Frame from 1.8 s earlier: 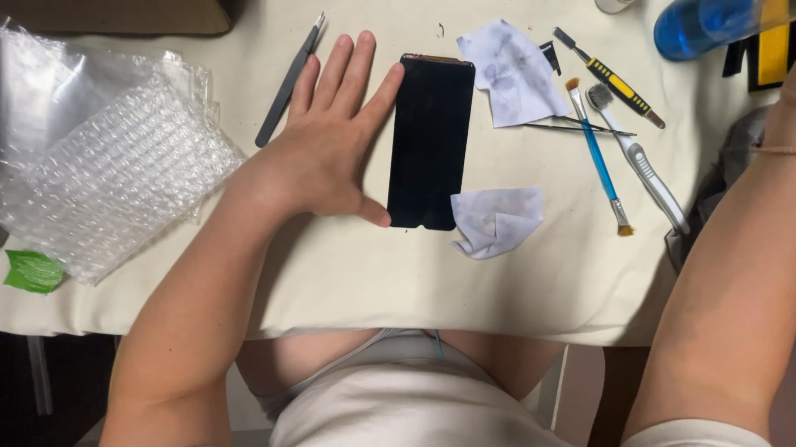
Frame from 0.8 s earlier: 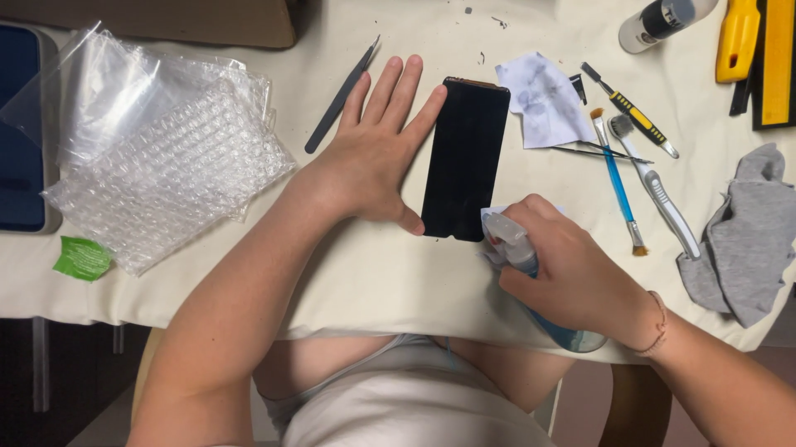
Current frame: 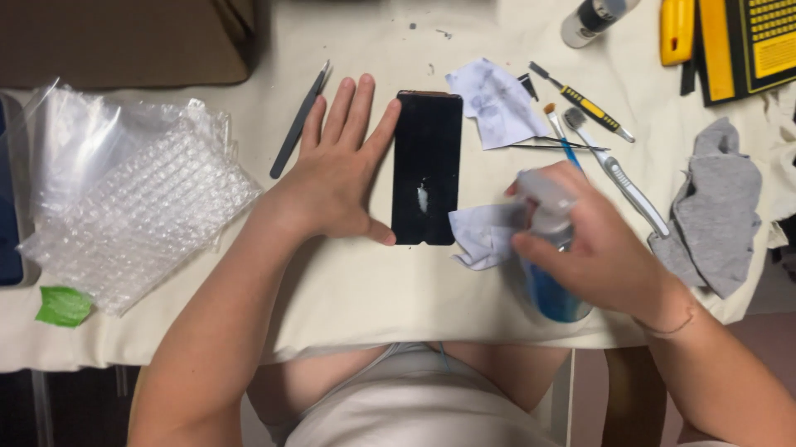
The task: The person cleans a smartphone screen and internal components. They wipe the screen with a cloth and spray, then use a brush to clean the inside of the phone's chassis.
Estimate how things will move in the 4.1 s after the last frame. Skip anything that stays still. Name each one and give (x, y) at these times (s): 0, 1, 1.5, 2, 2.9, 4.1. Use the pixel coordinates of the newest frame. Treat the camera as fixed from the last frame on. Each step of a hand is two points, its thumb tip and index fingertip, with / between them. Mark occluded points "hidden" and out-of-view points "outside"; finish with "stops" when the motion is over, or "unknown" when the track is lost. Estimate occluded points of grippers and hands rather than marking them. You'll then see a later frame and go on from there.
blue spray bottle: (553, 258) (679, 104) stops
small white cloth: (483, 236) (485, 230) (459, 196) (438, 174) (437, 196) (424, 98)
right hand: (513, 234)/(509, 199) (478, 268)/(466, 245) (425, 211)/(420, 164) (446, 193)/(442, 157) (434, 228)/(444, 187) (401, 160)/(401, 93)

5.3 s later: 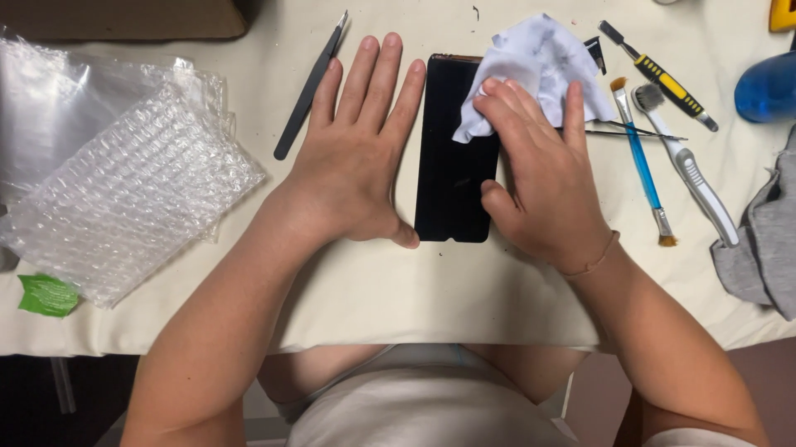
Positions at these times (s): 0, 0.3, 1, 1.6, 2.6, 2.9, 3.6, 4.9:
small white cloth: (495, 99) (472, 90) (461, 231) (458, 217) (506, 205) (510, 195) (509, 130) (450, 64)
left hand: (418, 245)/(420, 63) (418, 245)/(424, 65) (402, 233)/(429, 72) (419, 217)/(434, 67) stops
right hand: (495, 190)/(479, 108) (455, 203)/(436, 107) (471, 244)/(434, 250) (473, 226)/(427, 228) (517, 204)/(484, 207) (524, 196)/(489, 191) (534, 136)/(495, 124) (479, 78)/(438, 59)

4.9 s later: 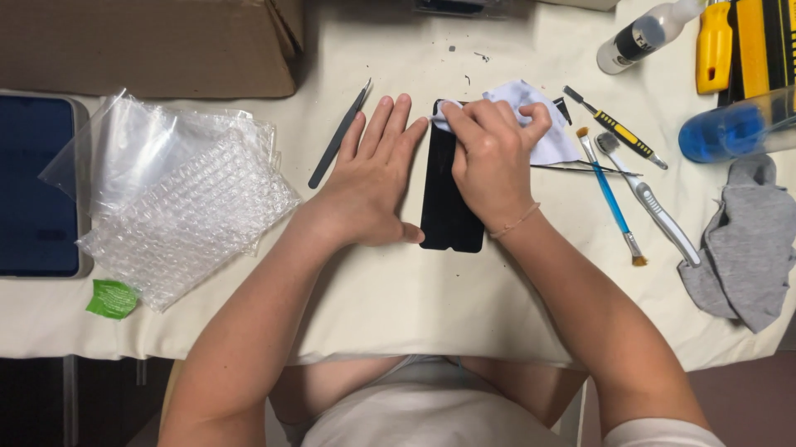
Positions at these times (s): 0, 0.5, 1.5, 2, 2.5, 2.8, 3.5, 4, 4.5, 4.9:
small white cloth: (450, 117) (463, 146) (454, 226) (477, 118) (484, 211) (481, 125) (470, 139) (443, 214) (482, 119) (456, 217)
stained white cloth: (535, 118) (535, 118) (535, 118) (535, 118) (535, 118) (535, 118) (524, 132) (545, 134) stops
left hand: (423, 239)/(422, 117) (425, 242)/(414, 132) (420, 242)/(415, 138) (421, 243)/(414, 129) (422, 243)/(413, 129) (422, 245)/(413, 131) (425, 246)/(418, 137) (421, 245)/(415, 137) (421, 251)/(417, 119) (422, 252)/(423, 118)
right hand: (472, 127)/(440, 113) (449, 224)/(431, 161) (449, 312)/(427, 241) (477, 187)/(462, 115) (483, 273)/(461, 216) (479, 183)/(462, 122) (463, 201)/(457, 141) (445, 294)/(416, 224) (465, 183)/(458, 110) (450, 299)/(420, 224)

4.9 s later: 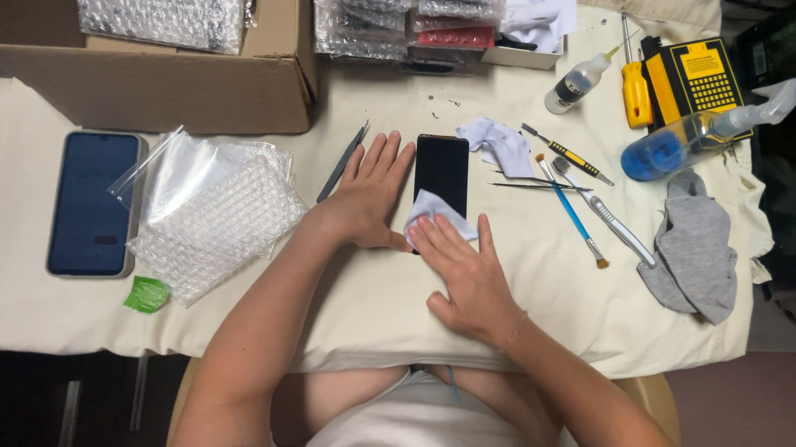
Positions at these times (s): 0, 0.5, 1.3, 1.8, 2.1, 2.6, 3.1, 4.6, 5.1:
black phone screen panel: (440, 190) (460, 185) (450, 165) (481, 162) (490, 176) (480, 172) (522, 145) (463, 196) (393, 198)
small white cloth: (435, 216) (500, 230) (559, 222) stops
bubble wrap pouch: (219, 232) (219, 232) (219, 232) (219, 232) (219, 232) (212, 235) (344, 153) (378, 190) (393, 197)
left hand: (411, 255)/(409, 147) (417, 275)/(411, 162) (423, 165)/(423, 134) (441, 176)/(455, 182) (454, 181)/(459, 188) (308, 250)/(245, 158) (396, 195)/(419, 95) (431, 235)/(454, 150) (441, 236)/(460, 153)
right hand: (437, 296)/(408, 230) (489, 263)/(489, 236) (458, 199)/(473, 142) (536, 169)/(543, 130) (510, 181)/(528, 152) (495, 187)/(508, 160) (538, 155)/(573, 135) (464, 195)/(472, 167) (461, 214)/(478, 186)

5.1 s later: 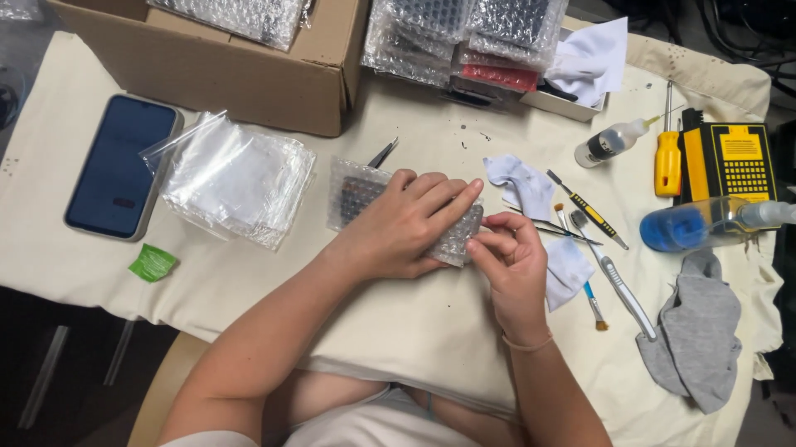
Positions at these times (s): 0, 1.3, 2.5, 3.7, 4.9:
bubble wrap pouch: (404, 216) outside hidden hidden hidden
bubble wrap pouch: hidden outside outside (445, 212) (436, 229)
phone chassis: hidden hidden hidden (454, 215) (443, 233)
left hand: (443, 264)/(478, 188) (465, 274)/(449, 210) (373, 176)/(368, 153) (407, 221)/(445, 166) (376, 246)/(442, 189)
right hand: (468, 245)/(490, 222) outside (276, 28)/outside (496, 209)/(542, 199) (469, 226)/(471, 218)

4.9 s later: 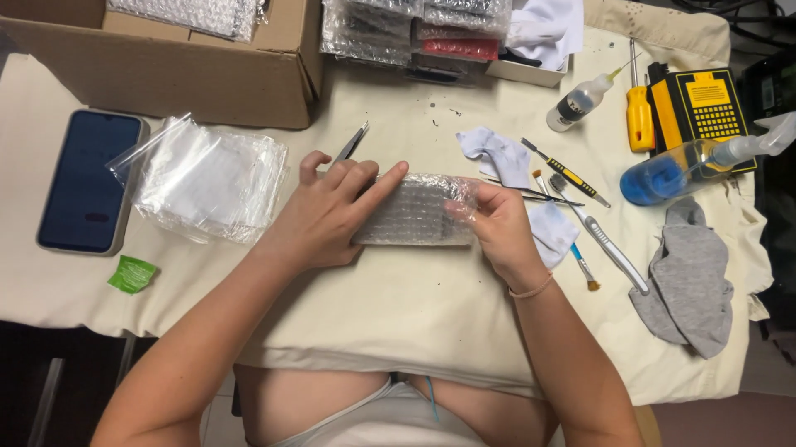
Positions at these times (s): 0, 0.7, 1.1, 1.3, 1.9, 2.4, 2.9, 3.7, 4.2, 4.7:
bubble wrap pouch: (404, 209) (333, 172) (253, 180) (269, 178) (218, 196) stops
phone chassis: (410, 211) (477, 167) (464, 166) (413, 206) (419, 206) (422, 204) (420, 197) (424, 219) (422, 227) (422, 230)
dark gray tweezers: (347, 151) (347, 151) (347, 151) (347, 151) (345, 160) (356, 150) (442, 206) (469, 210) (456, 203) (455, 206)
left hand: (349, 235)/(403, 166) (302, 234)/(328, 122) (272, 237)/(245, 138) (308, 221)/(305, 155) (343, 183)/(319, 173) (349, 160)/(338, 159) (431, 203)/(435, 206) (417, 217)/(408, 169) (417, 223)/(402, 176) (419, 225)/(404, 180)
right hand: (435, 201)/(438, 193) (537, 155)/(538, 142) (497, 192)/(500, 175) (411, 259)/(398, 248) (407, 273)/(398, 251) (421, 263)/(424, 250) (441, 206)/(434, 188) (466, 200)/(460, 188) (467, 202)/(453, 193) (468, 203)/(451, 194)

